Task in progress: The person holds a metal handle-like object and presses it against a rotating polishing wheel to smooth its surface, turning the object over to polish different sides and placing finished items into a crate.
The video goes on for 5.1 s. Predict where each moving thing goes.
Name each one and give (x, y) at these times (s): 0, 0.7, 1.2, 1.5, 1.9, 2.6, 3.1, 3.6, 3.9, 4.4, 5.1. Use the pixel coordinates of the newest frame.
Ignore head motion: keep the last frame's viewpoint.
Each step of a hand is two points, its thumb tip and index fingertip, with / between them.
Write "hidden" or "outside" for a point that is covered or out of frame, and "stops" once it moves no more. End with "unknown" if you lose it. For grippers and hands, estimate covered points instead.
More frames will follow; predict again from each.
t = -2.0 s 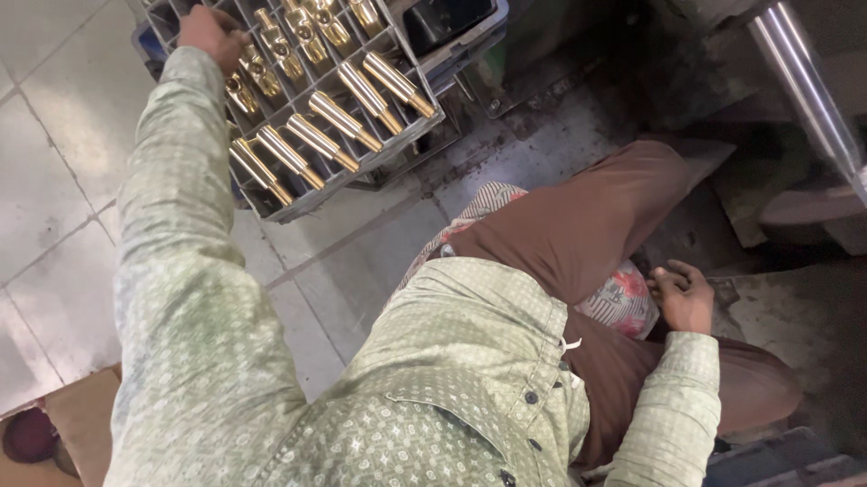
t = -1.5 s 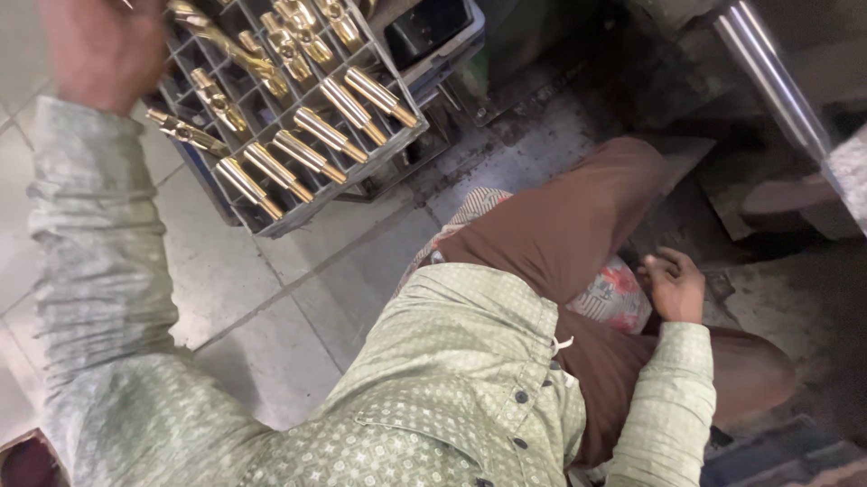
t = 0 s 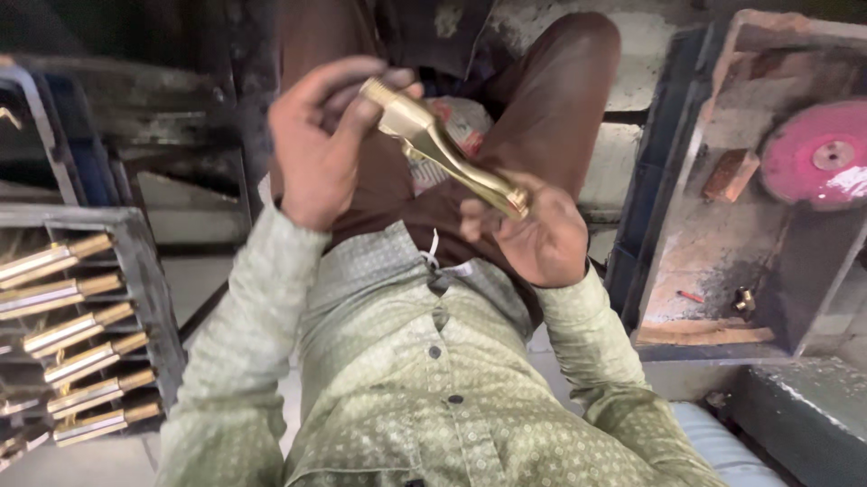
curved brass faucet body: (442, 149) (448, 97) (448, 29) (447, 28) (443, 25) (444, 168) (453, 158) (440, 21) (443, 21) (444, 20) (437, 146)
left hand: (377, 100)/(379, 66) (426, 26)/(448, 33) outside outside outside (449, 109)/(488, 94) (447, 96)/(486, 82) outside outside outside (433, 82)/(469, 84)
right hand: (530, 203)/(489, 153) (436, 120)/(433, 109) (436, 25)/(432, 30) (439, 16)/(433, 22) (441, 6)/(432, 15) (392, 219)/(409, 178) (406, 223)/(418, 178) (427, 11)/(424, 13) (431, 7)/(429, 7) (433, 7)/(429, 13) (390, 208)/(410, 170)

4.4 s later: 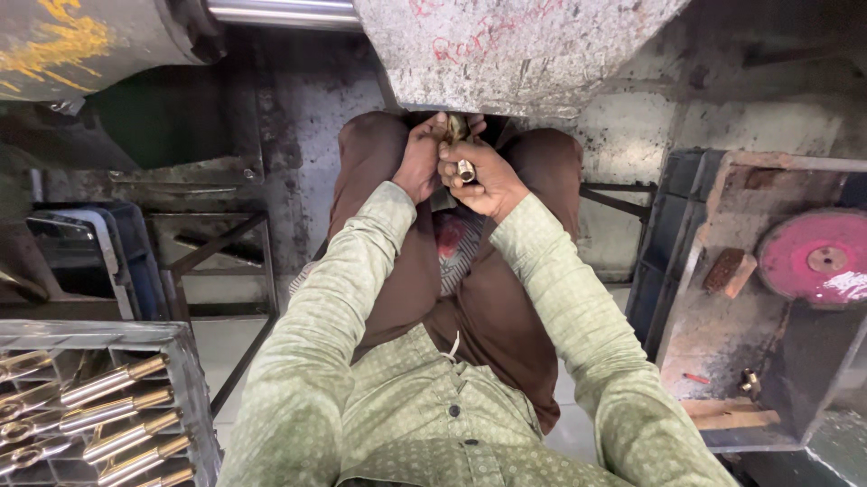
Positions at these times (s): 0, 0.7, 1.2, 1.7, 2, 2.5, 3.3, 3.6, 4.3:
curved brass faucet body: (461, 143) (456, 288) (476, 355) (479, 369) (475, 369) (473, 371) (530, 312) (525, 297) (518, 307)
left hand: (443, 111)/(469, 115) (453, 241)/(484, 235) (470, 335)/(504, 312) (476, 361)/(504, 328) (473, 349)/(503, 321) (465, 337)/(507, 306) (472, 356)/(470, 331) (462, 337)/(454, 317) (459, 359)/(442, 334)
right hand: (451, 150)/(447, 153) (417, 350)/(433, 313) (434, 410)/(443, 377) (450, 429)/(454, 389) (444, 438)/(443, 384) (442, 455)/(439, 377) (500, 340)/(506, 308) (500, 356)/(506, 297) (488, 353)/(505, 306)

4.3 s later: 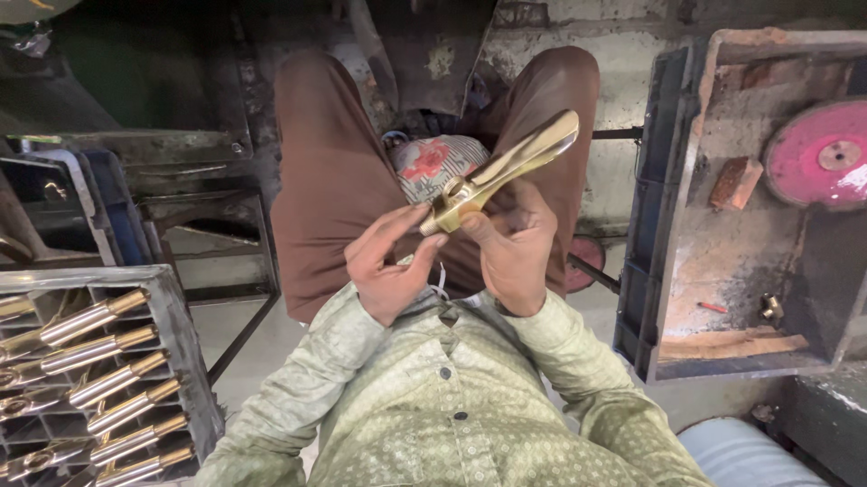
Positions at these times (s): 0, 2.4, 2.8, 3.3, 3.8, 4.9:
curved brass faucet body: (499, 172) outside (13, 432) stops
curved brass faucet body: hidden hidden hidden hidden outside (463, 196)
left hand: (441, 237)/(421, 206) outside outside outside outside (409, 267)/(410, 261)
right hand: (469, 219)/(485, 174) (476, 158)/(477, 137) (471, 157)/(472, 137) (466, 156)/(468, 137) (454, 155)/(456, 128) (446, 244)/(426, 166)

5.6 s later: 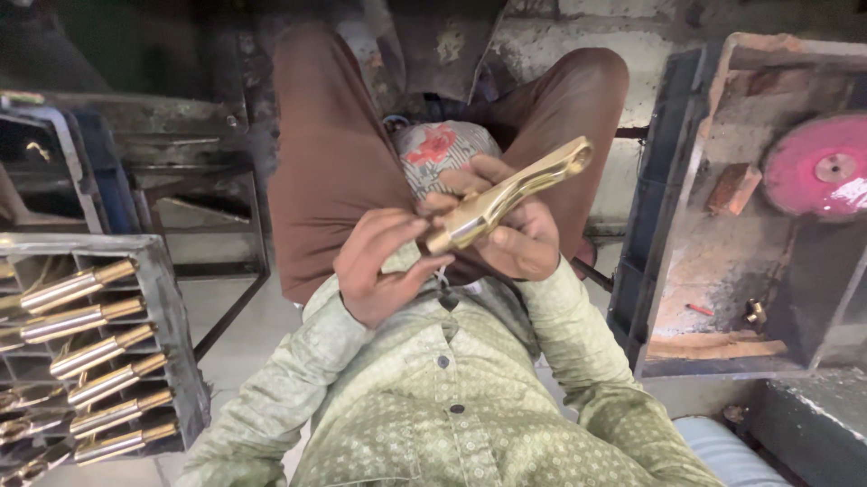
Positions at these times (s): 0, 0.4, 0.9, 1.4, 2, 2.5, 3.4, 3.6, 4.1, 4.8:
curved brass faucet body: (504, 198) (505, 188) (462, 217) (445, 230) (446, 231) (455, 214) (453, 209) (458, 209) (485, 194) (473, 224)
left hand: (448, 257)/(422, 224) (440, 238)/(423, 205) (397, 173)/(410, 149) (414, 165)/(453, 139) (422, 167)/(463, 144) (433, 159)/(473, 135) (396, 142)/(436, 124) (399, 143)/(438, 125) (398, 208)/(407, 188) (458, 198)/(486, 166)
right hand: (495, 236)/(475, 157) (486, 221)/(479, 151) (489, 284)/(475, 184) (463, 308)/(448, 237) (456, 308)/(444, 239) (451, 279)/(452, 223) (456, 276)/(555, 217) (462, 277)/(560, 217) (486, 197)/(460, 187) (439, 280)/(439, 239)

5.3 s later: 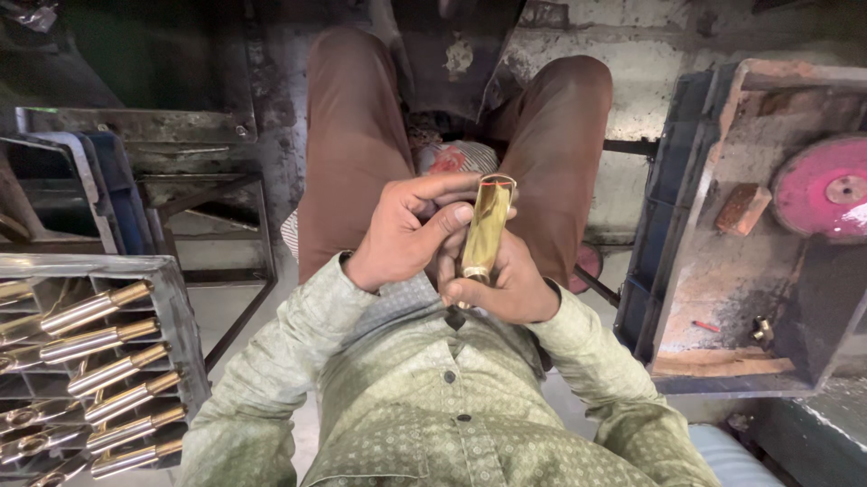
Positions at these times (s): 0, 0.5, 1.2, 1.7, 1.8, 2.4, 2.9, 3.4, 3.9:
curved brass faucet body: (485, 233) (485, 231) (485, 235) (483, 220) (487, 222) (500, 234) (506, 245) (475, 119) (454, 58)
left hand: (469, 210)/(498, 183) (470, 206)/(496, 178) (471, 209)/(496, 186) (464, 230)/(473, 205) (465, 234)/(477, 214) (482, 249)/(490, 231) (479, 264)/(502, 244) (470, 139)/(473, 98) (455, 56)/(460, 31)
right hand: (451, 292)/(451, 255) (452, 291)/(453, 254) (456, 292)/(451, 252) (457, 248)/(468, 208) (464, 244)/(467, 201) (472, 248)/(470, 228) (465, 246)/(469, 205) (456, 144)/(464, 142) (438, 81)/(445, 85)

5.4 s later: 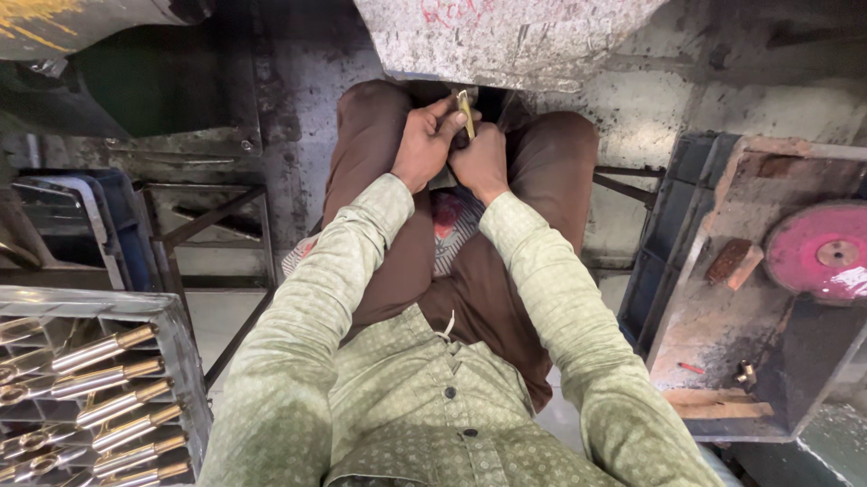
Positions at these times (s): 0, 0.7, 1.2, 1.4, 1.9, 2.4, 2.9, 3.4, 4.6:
curved brass faucet body: (466, 115) (464, 113) (467, 230) (473, 317) (474, 350) (473, 329) (467, 140) (455, 109) (476, 187)
left hand: (464, 117)/(472, 97) (464, 117)/(471, 101) (451, 247)/(474, 216) (459, 340)/(487, 310) (470, 375)/(498, 341) (465, 367)/(493, 322) (465, 148)/(482, 132) (458, 114)/(471, 101) (457, 154)/(487, 152)
right hand: (453, 136)/(461, 141) (452, 139)/(459, 142) (454, 245)/(465, 224) (450, 302)/(458, 279) (443, 331)/(455, 309) (466, 311)/(477, 294) (452, 163)/(468, 162) (457, 138)/(462, 134) (447, 220)/(451, 199)

